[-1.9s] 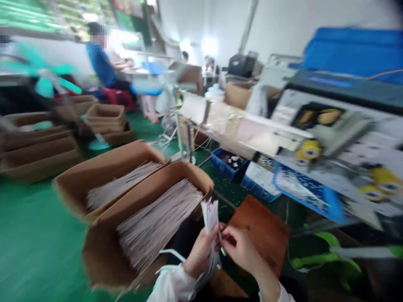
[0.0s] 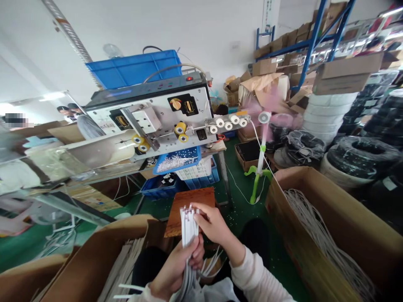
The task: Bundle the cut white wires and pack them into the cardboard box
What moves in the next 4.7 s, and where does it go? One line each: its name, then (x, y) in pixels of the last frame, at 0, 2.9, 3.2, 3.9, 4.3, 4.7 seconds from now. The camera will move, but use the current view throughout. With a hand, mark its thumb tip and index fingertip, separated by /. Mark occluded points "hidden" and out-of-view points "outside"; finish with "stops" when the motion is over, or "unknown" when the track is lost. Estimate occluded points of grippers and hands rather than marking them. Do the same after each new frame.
bundle of cut white wires: (190, 243) (177, 262) (171, 276) (179, 243) (177, 245) (165, 241)
right hand: (194, 214)/(191, 203) (202, 234)/(203, 237) (192, 237)/(192, 242) (191, 212)/(188, 196) (185, 212)/(181, 204) (174, 201)/(173, 193)

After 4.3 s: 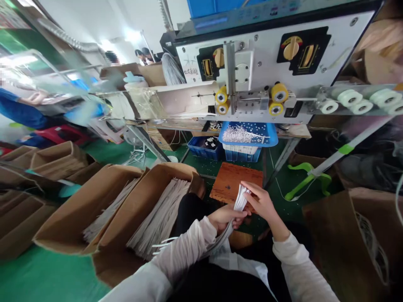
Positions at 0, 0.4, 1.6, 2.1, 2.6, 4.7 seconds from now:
bundle of cut white wires: (233, 220) (224, 212) hidden hidden (192, 186) (198, 180)
small bunch of cut white wires: hidden hidden (188, 112) (189, 116) (195, 195) hidden
left hand: (248, 214)/(249, 215) (234, 200)/(236, 205) unknown
right hand: (245, 193)/(240, 182) (238, 179)/(236, 168) (202, 113)/(207, 112) (198, 117)/(194, 119) (187, 191)/(187, 198) (214, 165)/(212, 164)

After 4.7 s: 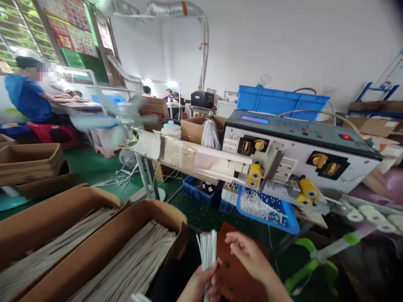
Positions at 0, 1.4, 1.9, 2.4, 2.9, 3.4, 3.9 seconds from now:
bundle of cut white wires: (208, 262) outside outside outside outside outside outside
left hand: (216, 261)/(220, 264) outside outside outside outside outside outside
right hand: (231, 245)/(225, 237) (227, 191)/(230, 186) (225, 189)/(228, 186) (229, 186)/(231, 182) (233, 181)/(234, 180) (234, 178)/(234, 176) (235, 175)/(235, 171)

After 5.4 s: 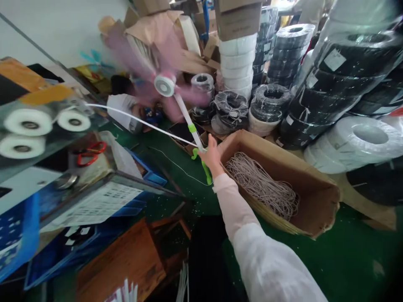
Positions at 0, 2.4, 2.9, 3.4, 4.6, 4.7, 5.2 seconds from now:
long white feed cable: (205, 150) hidden hidden (223, 142) stops

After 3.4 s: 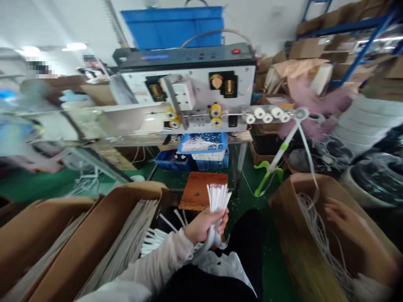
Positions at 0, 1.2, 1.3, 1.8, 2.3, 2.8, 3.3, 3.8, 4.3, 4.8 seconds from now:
bundle of cut white wires: (214, 220) (169, 148) (174, 142) (199, 138) (166, 129) (147, 170) (136, 197) (176, 228) (167, 224) (169, 178)
left hand: (226, 211)/(228, 213) (160, 113)/(169, 117) (153, 99)/(172, 102) (168, 79)/(194, 117) (132, 121)/(136, 124) (106, 148)/(111, 158) (98, 180)/(103, 188) (101, 231)/(108, 233) (206, 193)/(202, 193) (172, 135)/(171, 142)
right hand: (323, 205)/(320, 201) (161, 185)/(171, 174) (170, 186)/(177, 178) (199, 187)/(204, 187) (209, 186)/(212, 182) (218, 186)/(218, 182) (217, 189)/(215, 186) (215, 194)/(216, 198) (198, 186)/(198, 185) (157, 195)/(164, 187)

